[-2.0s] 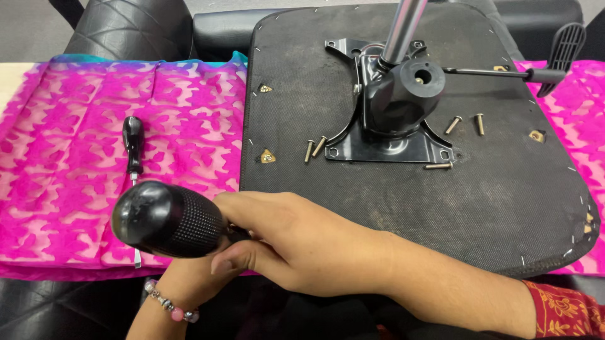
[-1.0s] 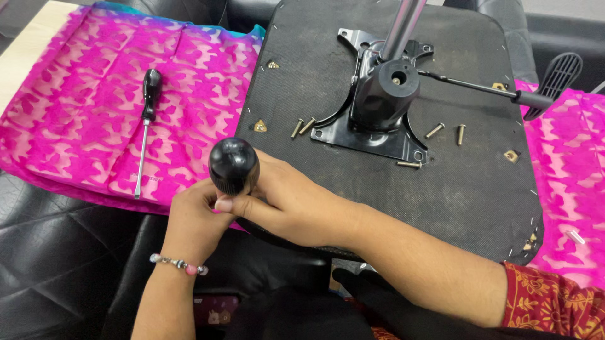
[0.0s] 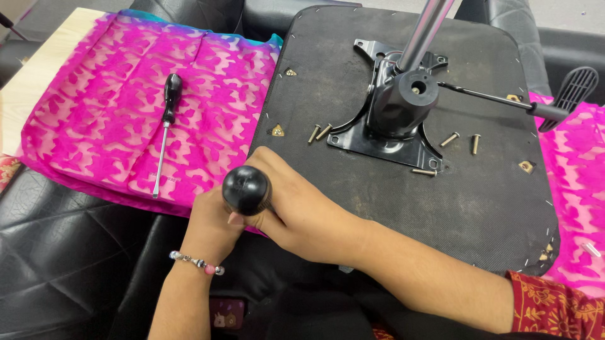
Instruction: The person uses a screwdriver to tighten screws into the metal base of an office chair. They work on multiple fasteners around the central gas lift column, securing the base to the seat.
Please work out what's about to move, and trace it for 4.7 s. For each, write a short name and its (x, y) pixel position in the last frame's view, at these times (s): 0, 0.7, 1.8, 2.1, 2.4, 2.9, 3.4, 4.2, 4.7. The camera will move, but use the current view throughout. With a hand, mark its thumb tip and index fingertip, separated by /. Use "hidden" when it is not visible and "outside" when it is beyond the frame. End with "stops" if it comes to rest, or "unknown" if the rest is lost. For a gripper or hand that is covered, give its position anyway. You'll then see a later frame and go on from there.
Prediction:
large black-handled Phillips screwdriver: (248, 194) (274, 138) (239, 169) (249, 159) (237, 161) (243, 163) (236, 172) (240, 166) (254, 178)
left hand: (244, 207)/(244, 199) (256, 214)/(260, 196) (265, 203)/(259, 188) (268, 205)/(263, 193) (269, 206)/(262, 195) (269, 205)/(259, 185) (265, 205)/(257, 199) (266, 206)/(254, 199) (268, 200)/(258, 187)
right hand: (230, 222)/(234, 191) (263, 167)/(257, 134) (240, 193)/(246, 159) (252, 186)/(241, 158) (246, 188)/(238, 172) (240, 188)/(229, 160) (264, 178)/(230, 169) (263, 188)/(239, 170) (275, 153)/(243, 183)

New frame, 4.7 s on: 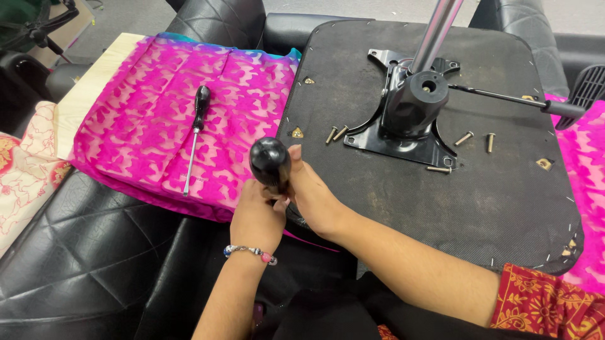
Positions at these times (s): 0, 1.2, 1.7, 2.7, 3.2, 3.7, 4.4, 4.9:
large black-handled Phillips screwdriver: (273, 172) (256, 152) (281, 152) (299, 154) (388, 117) (360, 163) (361, 176) (372, 162)
left hand: (285, 198)/(276, 185) (287, 202)/(274, 177) (287, 199)/(273, 175) (287, 198)/(279, 187) (287, 195)/(277, 192) (289, 191)/(277, 192) (282, 198)/(277, 194) (272, 200)/(274, 187)
right hand: (292, 147)/(263, 178) (265, 177)/(255, 158) (263, 179)/(267, 162) (276, 185)/(279, 153) (377, 112)/(382, 108) (333, 172)/(340, 144) (317, 184)/(319, 158) (271, 211)/(278, 191)

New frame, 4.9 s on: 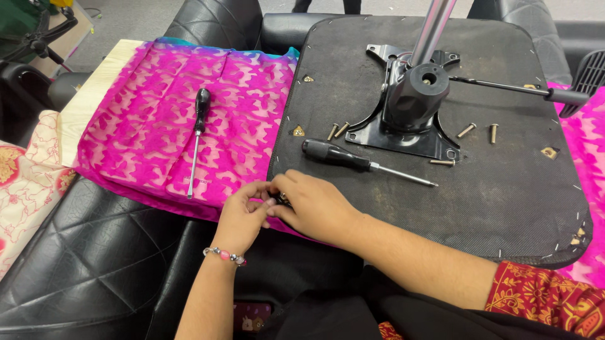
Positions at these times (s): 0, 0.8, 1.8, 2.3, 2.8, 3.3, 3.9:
large black-handled Phillips screwdriver: (364, 163) (364, 163) (364, 163) (364, 163) (371, 152) (373, 147) (342, 132)
left hand: (273, 200)/(275, 187) (275, 192)/(270, 183) (273, 194)/(275, 183) (286, 203)/(279, 191) (293, 197)/(285, 194) (291, 200)/(290, 185) (295, 196)/(285, 184)
right hand: (272, 211)/(277, 190) (281, 199)/(288, 189) (279, 199)/(288, 188) (296, 185)/(291, 177) (354, 161)/(358, 137) (362, 152)/(375, 143) (311, 155)/(317, 139)

